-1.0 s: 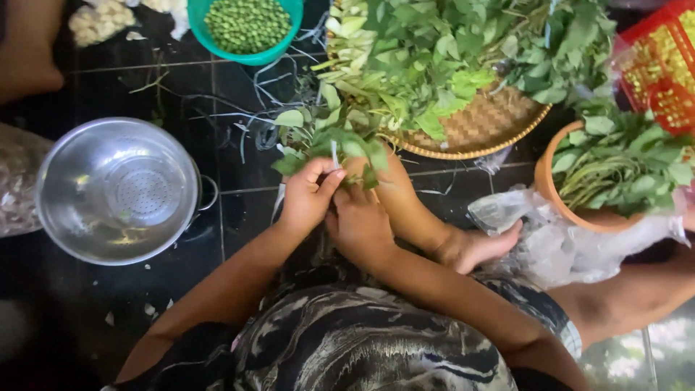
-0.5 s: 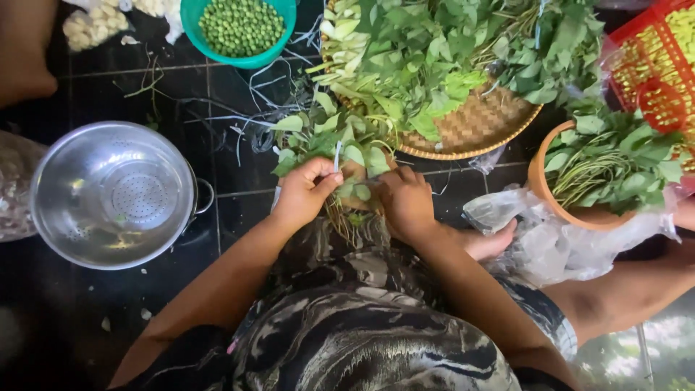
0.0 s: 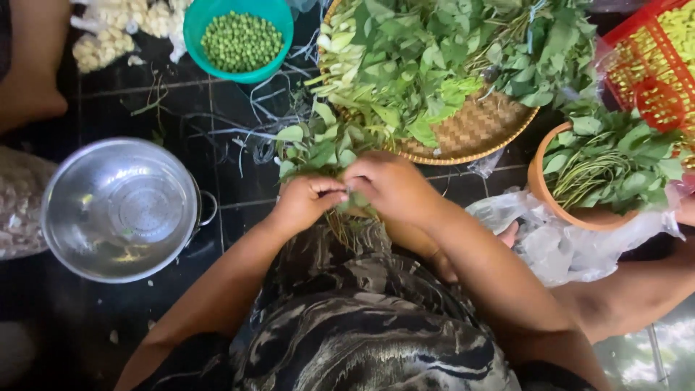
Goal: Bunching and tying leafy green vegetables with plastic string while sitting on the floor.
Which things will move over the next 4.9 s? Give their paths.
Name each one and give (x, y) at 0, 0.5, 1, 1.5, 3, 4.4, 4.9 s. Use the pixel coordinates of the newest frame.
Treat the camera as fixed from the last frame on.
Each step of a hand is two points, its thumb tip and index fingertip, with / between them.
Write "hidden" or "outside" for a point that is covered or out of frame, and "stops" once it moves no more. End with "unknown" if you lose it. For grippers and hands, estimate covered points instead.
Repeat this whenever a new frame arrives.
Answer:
pale plastic string: (345, 193) (332, 178) (331, 180) (323, 189) (336, 193) (324, 186) (313, 189)
left hand: (344, 196)/(344, 189) (325, 184)/(334, 185) (331, 202)/(325, 196) (322, 206)/(326, 197) (312, 187)/(319, 195) (328, 196)/(330, 185) (321, 196)/(318, 183)
right hand: (350, 179)/(349, 181) (333, 189)/(337, 178) (336, 187)/(335, 179) (330, 198)/(325, 188) (363, 185)/(355, 182) (332, 194)/(335, 185) (331, 197)/(325, 189)

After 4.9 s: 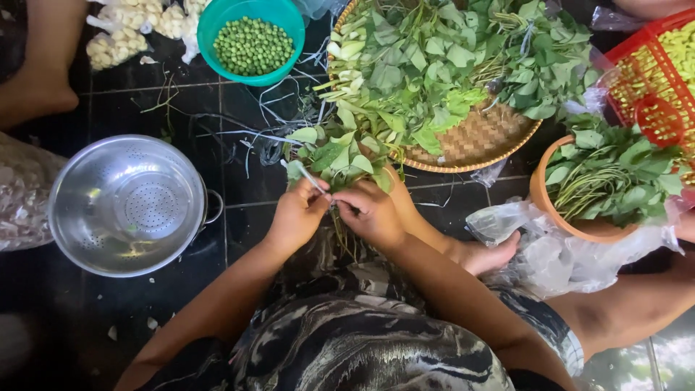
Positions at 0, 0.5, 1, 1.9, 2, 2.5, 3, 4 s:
bunch of leafy greens: (339, 163) (337, 163) (339, 165) (349, 161) (359, 155) (602, 20) (513, 41) (513, 41)
pale plastic string: (325, 193) (325, 190) (336, 205) (349, 205) (367, 200) (425, 107) (482, 16) (482, 16)
left hand: (330, 202)/(328, 189) (330, 207)/(306, 173) (332, 207)/(328, 186) (339, 212)/(330, 186) (351, 210)/(338, 180) (320, 177)/(309, 151) (292, 97)/(289, 89) (410, 88)/(388, 69)
right hand: (340, 202)/(334, 194) (338, 198)/(331, 198) (344, 205)/(342, 206) (347, 221)/(358, 211) (358, 216)/(370, 204) (541, 53)/(542, 69) (459, 107)/(460, 110) (368, 41)/outside

